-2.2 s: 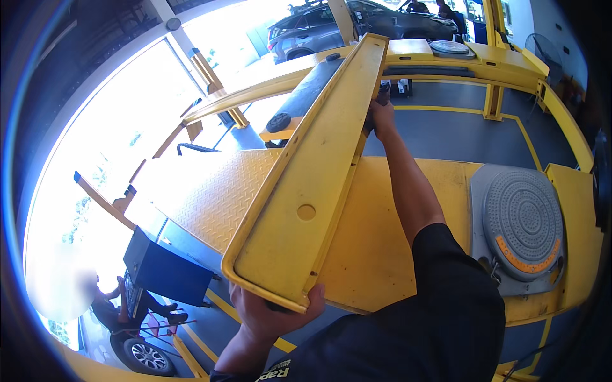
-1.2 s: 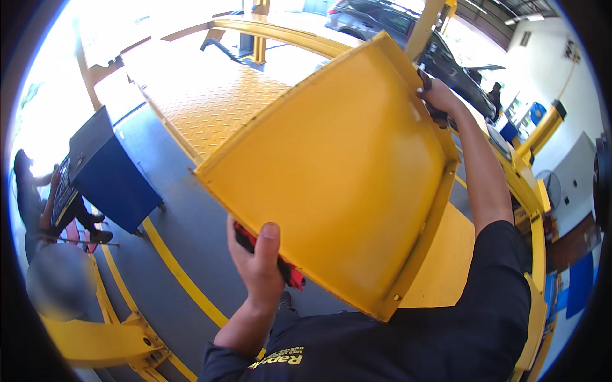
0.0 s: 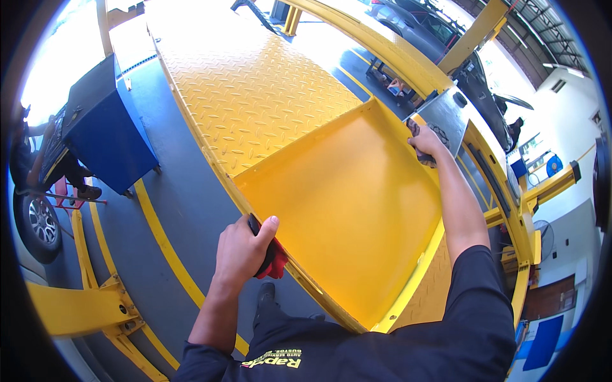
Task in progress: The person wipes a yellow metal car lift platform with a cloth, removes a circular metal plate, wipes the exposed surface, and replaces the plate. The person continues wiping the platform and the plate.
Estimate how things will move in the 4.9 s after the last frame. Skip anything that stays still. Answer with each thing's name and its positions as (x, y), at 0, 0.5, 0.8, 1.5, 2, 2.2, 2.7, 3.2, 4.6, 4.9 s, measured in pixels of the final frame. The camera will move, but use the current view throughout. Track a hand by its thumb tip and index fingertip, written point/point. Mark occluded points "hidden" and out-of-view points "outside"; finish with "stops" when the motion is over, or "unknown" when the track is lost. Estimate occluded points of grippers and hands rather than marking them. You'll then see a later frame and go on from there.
yellow metal cover tray: (344, 208) (353, 209) (364, 210) stops
red and black cloth: (272, 254) (263, 253) (245, 248) (284, 353) outside (372, 361) (407, 319) (397, 316) (405, 318) (404, 321)
dirty gray-brown cloth: (421, 143) (427, 132) (472, 189) (494, 296) (449, 332) (449, 337) (437, 311) (457, 240) (477, 274) (445, 242)
left hand: (274, 218)/(260, 225) (271, 212)/(257, 222) (247, 198)/(249, 222) (267, 319)/(305, 334) (331, 381)/(343, 369) (361, 376)/(367, 353) (394, 329)/(409, 314) (390, 325)/(399, 311) (397, 322)/(406, 314) (395, 327)/(407, 319)
right hand: (408, 141)/(413, 137) (417, 126)/(427, 115) (465, 163)/(484, 145) (515, 289)/(510, 283) (474, 321)/(468, 321) (474, 327)/(466, 327) (423, 317)/(435, 303) (462, 236)/(458, 230) (488, 275)/(481, 266) (444, 244)/(446, 232)

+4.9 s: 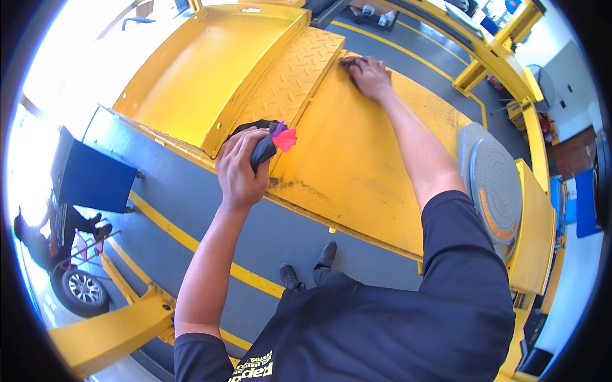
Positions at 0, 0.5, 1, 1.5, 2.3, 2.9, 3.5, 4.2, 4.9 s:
red and black cloth: (270, 141) (271, 140) (270, 122) (274, 120) (278, 118) (278, 122) (262, 133) (258, 129) (274, 116)
dirty gray-brown cloth: (358, 70) (346, 79) (289, 187) (309, 243) (349, 198) (367, 135) (392, 59) (374, 81) (308, 261)
left hand: (265, 153)/(265, 135) (267, 149)/(267, 133) (266, 130)/(264, 121) (267, 131)/(270, 120) (273, 125)/(272, 126) (272, 130)/(268, 125) (256, 138)/(253, 130) (255, 133)/(253, 127) (270, 123)/(267, 118)
right hand: (351, 69)/(354, 62) (332, 80)/(337, 62) (280, 209)/(271, 184) (333, 229)/(317, 231) (358, 218)/(354, 179) (351, 142)/(357, 116) (392, 52)/(396, 53) (363, 78)/(364, 65) (313, 249)/(303, 246)

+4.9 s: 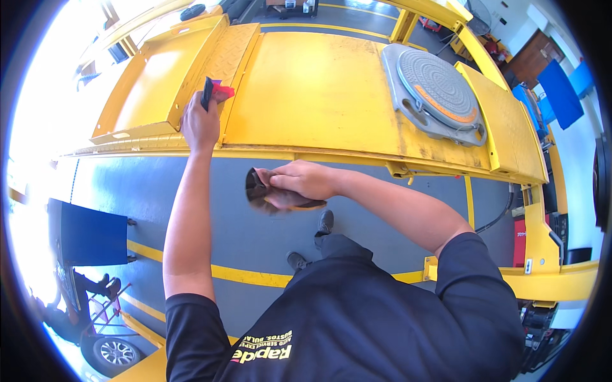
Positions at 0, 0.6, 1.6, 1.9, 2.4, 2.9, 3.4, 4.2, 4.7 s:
red and black cloth: (214, 93) (207, 103) (211, 105) (214, 103) (212, 111) (210, 110) (215, 101) stops
dirty gray-brown cloth: (275, 192) (325, 114) (311, 21) (307, 96) (362, 76) (364, 8) (360, 56) (428, 153) (435, 157)
left hand: (212, 97)/(210, 97) (208, 108)/(204, 103) (209, 113)/(206, 103) (212, 115)/(209, 100) (208, 117)/(199, 108) (206, 118)/(200, 109) (209, 111)/(207, 102) (213, 102)/(208, 101) (214, 102)/(209, 99)
right hand: (273, 175)/(268, 183) (316, 120)/(307, 98) (310, 19)/(310, 15) (302, 101)/(300, 90) (360, 76)/(366, 62) (361, 3)/(369, 5) (354, 57)/(364, 49) (420, 152)/(427, 154) (436, 153)/(434, 148)

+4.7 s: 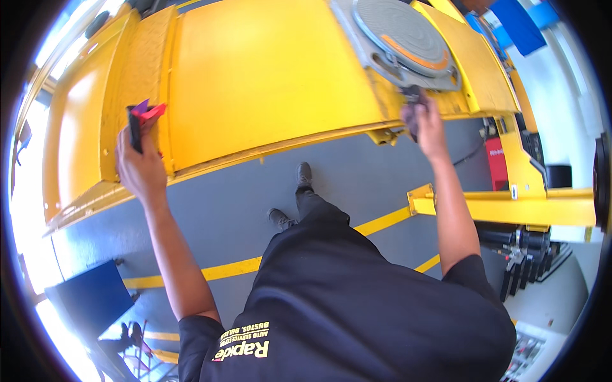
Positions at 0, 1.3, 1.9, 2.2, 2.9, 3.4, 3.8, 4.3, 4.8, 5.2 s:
red and black cloth: (143, 118) (140, 115) (144, 114) (143, 117) (148, 131) (143, 149) (137, 151) (142, 146) stops
dirty gray-brown cloth: (414, 110) (221, 140) (228, 202) (200, 153) (196, 36) (189, 17) outside outside outside outside
left hand: (144, 125)/(138, 122) (139, 128)/(148, 117) (142, 126)/(146, 118) (143, 125)/(143, 124) (148, 143)/(141, 134) (141, 154)/(136, 146) (136, 158)/(135, 149) (138, 157)/(134, 147) (140, 160)/(135, 149) (141, 155)/(134, 147)
right hand: (415, 105)/(411, 99) (202, 132)/(207, 126) (222, 195)/(220, 191) (199, 162)/(181, 140) (181, 50)/(182, 29) (184, 15)/(195, 13) outside outside outside outside

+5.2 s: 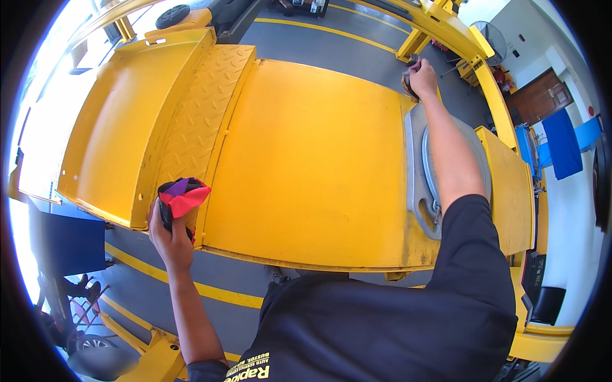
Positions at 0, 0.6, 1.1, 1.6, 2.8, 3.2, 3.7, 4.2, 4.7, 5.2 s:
red and black cloth: (182, 200) (199, 188) (202, 184) (202, 181) (218, 243) (220, 306) (211, 323) (189, 306) (206, 314) (214, 302)
dirty gray-brown cloth: (411, 78) (394, 87) (392, 148) (389, 195) (401, 260) (456, 246) (437, 258) (258, 225) (263, 116) (272, 66)
left hand: (176, 207)/(171, 192) (204, 194)/(198, 190) (192, 186)/(209, 188) (192, 182)/(210, 187) (211, 248)/(215, 236) (217, 305)/(219, 298) (206, 319)/(209, 317) (186, 304)/(190, 301) (202, 313)/(205, 311) (209, 302)/(213, 304)
right hand: (408, 68)/(415, 66) (384, 93)/(396, 81) (388, 160)/(390, 139) (384, 210)/(389, 187) (399, 273)/(398, 267) (450, 250)/(456, 243) (443, 253)/(442, 246) (238, 251)/(236, 215) (244, 125)/(249, 101) (257, 63)/(262, 49)

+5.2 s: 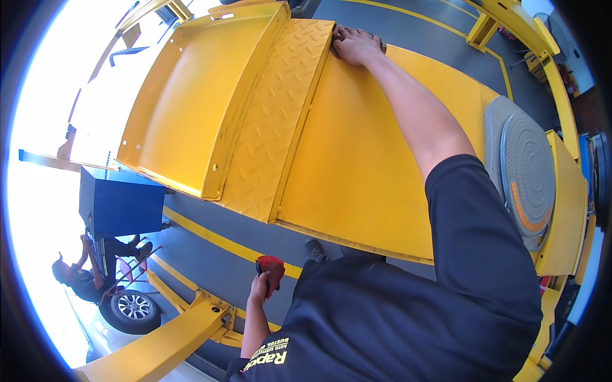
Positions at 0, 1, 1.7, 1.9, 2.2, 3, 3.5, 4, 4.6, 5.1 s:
red and black cloth: (271, 271) (264, 272) (347, 268) (372, 286) (394, 287) (478, 242) (459, 228) (460, 234) (474, 238) (480, 238)
dirty gray-brown cloth: (352, 42) (437, 225) (461, 287) (535, 270) (432, 233) (438, 231) stops
gray circular turntable plate with orange scale: (526, 174) (526, 174) (526, 174) (526, 174) (526, 174) (526, 174) (515, 171) stops
left hand: (266, 271)/(269, 273) (261, 265)/(266, 265) (343, 268)/(344, 263) (362, 285)/(365, 283) (381, 292)/(384, 287) (474, 236)/(474, 228) (460, 215)/(461, 210) (460, 223)/(463, 211) (473, 229)/(469, 231) (479, 230)/(472, 229)
right hand: (337, 38)/(341, 25) (418, 225)/(433, 199) (471, 291)/(458, 284) (529, 293)/(527, 273) (434, 257)/(436, 226) (538, 119)/(538, 119) (528, 112)/(523, 112) (524, 109)/(520, 110) (532, 117)/(530, 121) (536, 118)/(532, 121)

